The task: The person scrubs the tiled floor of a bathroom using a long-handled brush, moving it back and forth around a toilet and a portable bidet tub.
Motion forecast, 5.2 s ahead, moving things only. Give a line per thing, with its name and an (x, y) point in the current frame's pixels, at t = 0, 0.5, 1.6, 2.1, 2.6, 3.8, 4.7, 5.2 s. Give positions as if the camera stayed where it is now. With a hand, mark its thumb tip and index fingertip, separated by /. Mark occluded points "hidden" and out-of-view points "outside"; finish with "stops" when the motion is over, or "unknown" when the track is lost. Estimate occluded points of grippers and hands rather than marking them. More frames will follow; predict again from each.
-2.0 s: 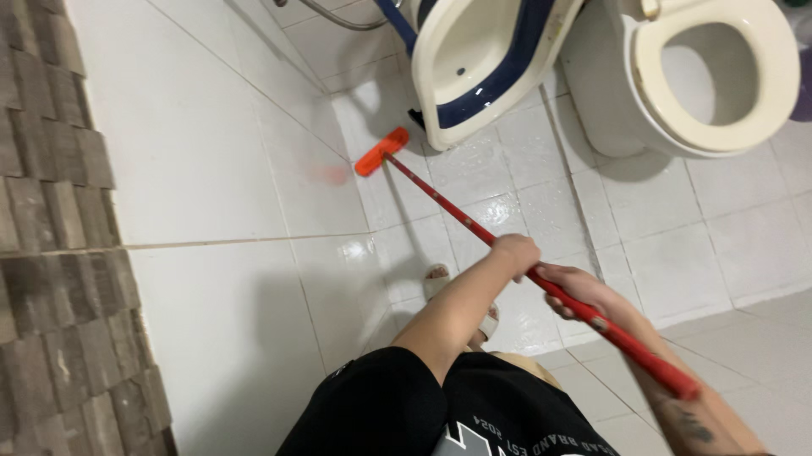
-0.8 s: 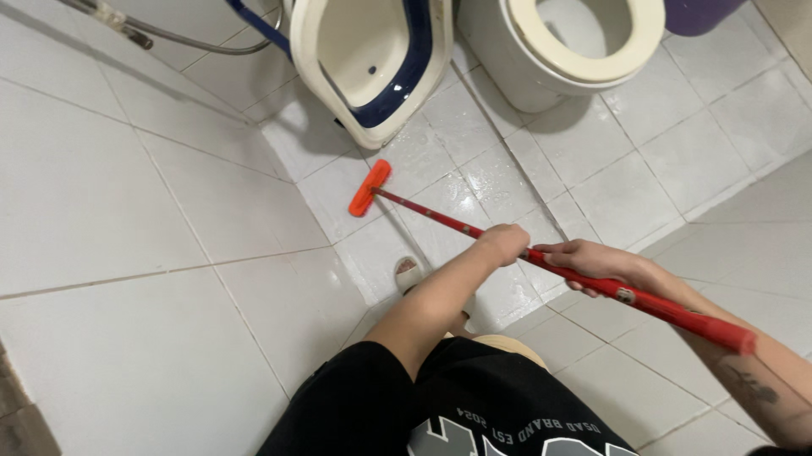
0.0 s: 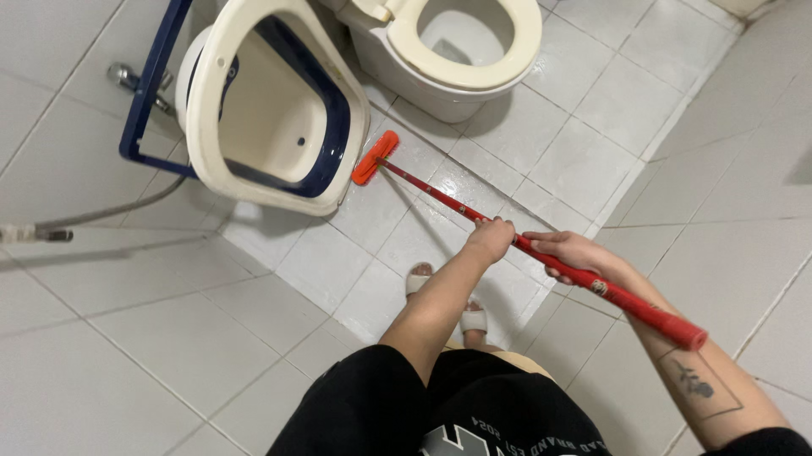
red long-handled floor brush with orange head: (459, 208) (487, 191) (489, 171) (552, 180) (555, 81) (622, 122) outside outside
left hand: (503, 235)/(505, 233) (547, 237)/(550, 232) (523, 215)/(526, 217) (563, 231)/(564, 228) (560, 141)/(562, 138) (586, 181)/(582, 183) (662, 17)/(698, 8) outside
right hand: (536, 243)/(524, 236) (583, 235)/(578, 236) (569, 247)/(557, 218) (593, 245)/(583, 234) (576, 133)/(566, 129) (609, 172)/(605, 165) (700, 1)/(696, 1) outside

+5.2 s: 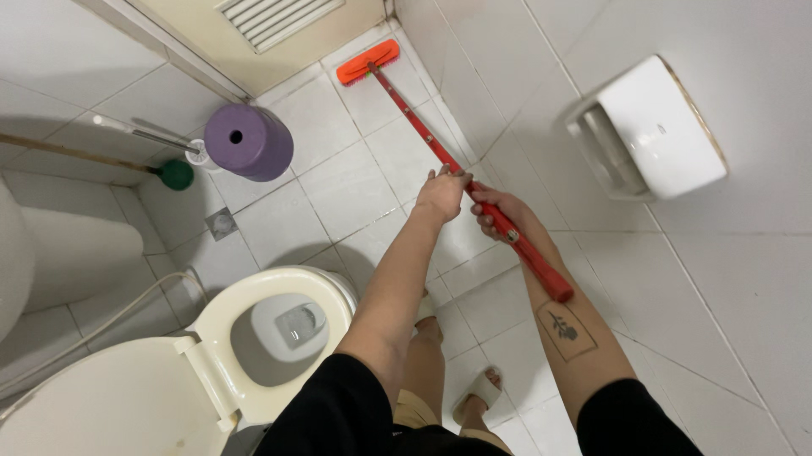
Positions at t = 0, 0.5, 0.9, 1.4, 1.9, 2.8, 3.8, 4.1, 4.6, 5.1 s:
red long-handled floor brush with orange head: (438, 148) (536, 289) (549, 378) (435, 329) (347, 311) (536, 298) (290, 303) (302, 279) (353, 206) (279, 238)
left hand: (452, 206)/(468, 177) (580, 355)/(593, 340) (601, 448)/(600, 433) (484, 364)/(482, 351) (411, 327)/(404, 318) (637, 302)/(614, 299) (334, 300)/(336, 288) (353, 265)/(348, 258) (415, 173)/(410, 177) (331, 215)/(326, 212)
right hand: (474, 192)/(466, 186) (615, 384)/(594, 356) outside (502, 397)/(488, 380) (409, 352)/(403, 347) (664, 319)/(641, 317) (326, 294)/(333, 300) (341, 258)/(342, 270) (394, 163)/(399, 175) (309, 210)/(307, 219)

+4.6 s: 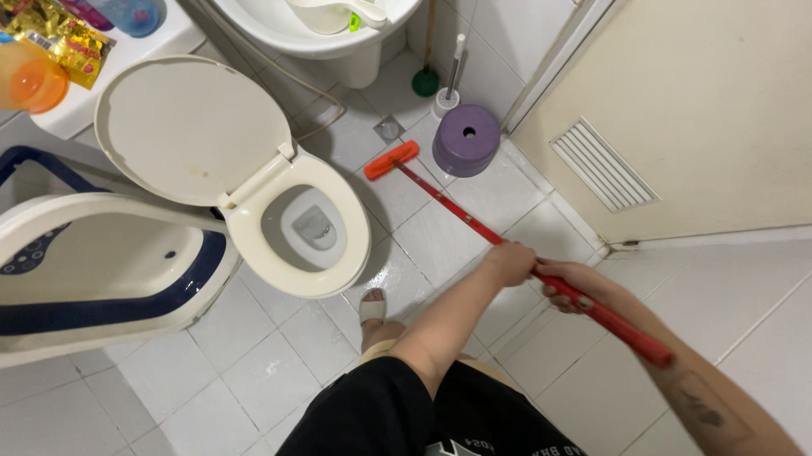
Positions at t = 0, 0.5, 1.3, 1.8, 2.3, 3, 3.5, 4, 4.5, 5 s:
red long-handled floor brush with orange head: (477, 227) (418, 157) (426, 117) (448, 133) (415, 155) (440, 158) (534, 164) (511, 147) (507, 163) (407, 133)
left hand: (528, 275)/(522, 269) (455, 196)/(454, 189) (461, 164)/(461, 151) (509, 184)/(500, 176) (479, 192)/(471, 182) (480, 175)/(470, 162) (584, 203)/(583, 161) (547, 186)/(541, 161) (553, 206)/(560, 190) (435, 170)/(434, 171)
right hand: (540, 266)/(528, 271) (460, 187)/(450, 186) (463, 148)/(458, 155) (512, 157)/(500, 166) (480, 169)/(468, 178) (491, 164)/(492, 170) (615, 168)/(605, 177) (571, 168)/(565, 172) (591, 193)/(579, 191) (446, 164)/(437, 163)

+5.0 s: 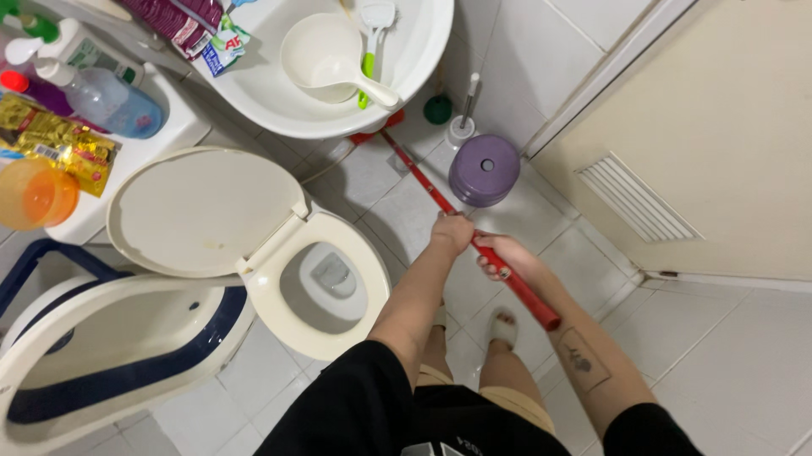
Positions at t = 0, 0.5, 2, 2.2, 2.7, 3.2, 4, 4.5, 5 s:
red long-handled floor brush with orange head: (438, 198) (504, 273) (471, 270) (428, 249) (410, 282) (369, 252) (433, 391) outside (568, 372)
left hand: (466, 233)/(465, 232) (553, 333)/(546, 324) (510, 312)/(509, 306) (457, 286)/(458, 276) (444, 338)/(450, 326) (386, 298)/(400, 281) (431, 442)/(440, 432) outside (511, 407)/(554, 404)
right hand: (481, 240)/(470, 234) (580, 339)/(560, 326) (526, 328)/(512, 318) (463, 299)/(452, 294) (460, 355)/(449, 344) (393, 323)/(390, 308) outside outside (543, 435)/(535, 423)

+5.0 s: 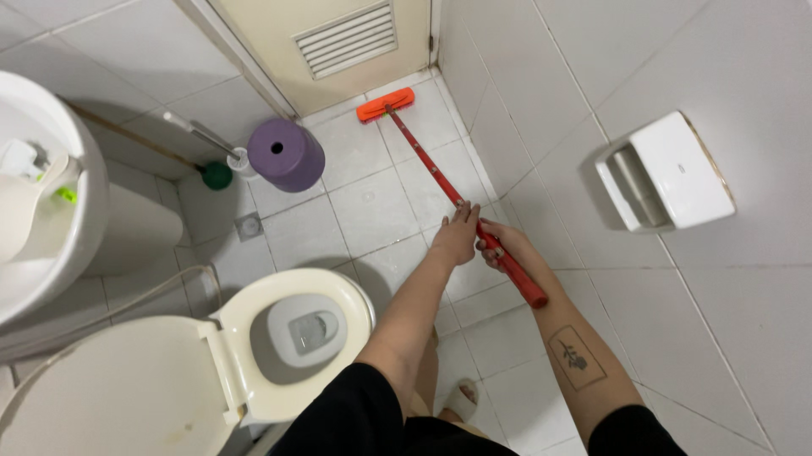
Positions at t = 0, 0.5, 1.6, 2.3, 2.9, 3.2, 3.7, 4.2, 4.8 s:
red long-handled floor brush with orange head: (440, 179) (460, 178) (468, 243) (445, 156) (485, 171) (474, 162) (402, 182) (433, 205) (407, 193)
left hand: (466, 244)/(475, 205) (478, 246)/(495, 208) (501, 294)/(508, 277) (490, 222)/(499, 199) (530, 244)/(539, 221) (510, 225)/(512, 202) (444, 235)/(443, 230) (494, 269)/(495, 252) (447, 233)/(447, 225)
right hand: (484, 223)/(475, 226) (505, 222)/(498, 226) (521, 296)/(516, 306) (504, 212)/(488, 220) (549, 235)/(532, 236) (524, 220)/(509, 217) (461, 230)/(453, 229) (513, 261)/(500, 262) (461, 236)/(450, 237)

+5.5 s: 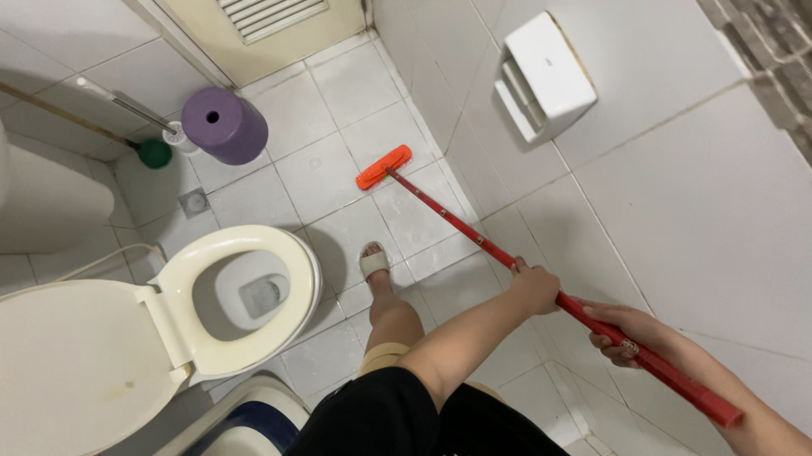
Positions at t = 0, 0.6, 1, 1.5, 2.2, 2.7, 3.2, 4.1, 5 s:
red long-handled floor brush with orange head: (480, 239) (338, 252) (368, 241) (474, 258) (373, 176) (407, 230) (458, 306) (381, 235) (440, 275)
left hand: (552, 309)/(543, 291) (392, 283)/(388, 277) (430, 278)/(426, 270) (543, 325)/(530, 307) (406, 226)/(409, 208) (448, 279)/(447, 268) (522, 369)/(518, 363) (414, 280)/(418, 259) (507, 332)/(500, 313)
right hand: (580, 302)/(563, 300) (412, 286)/(401, 281) (457, 285)/(445, 278) (579, 333)/(562, 334) (409, 217)/(403, 226) (457, 283)/(454, 295) (541, 372)/(530, 389) (417, 272)/(422, 288) (518, 315)/(524, 336)

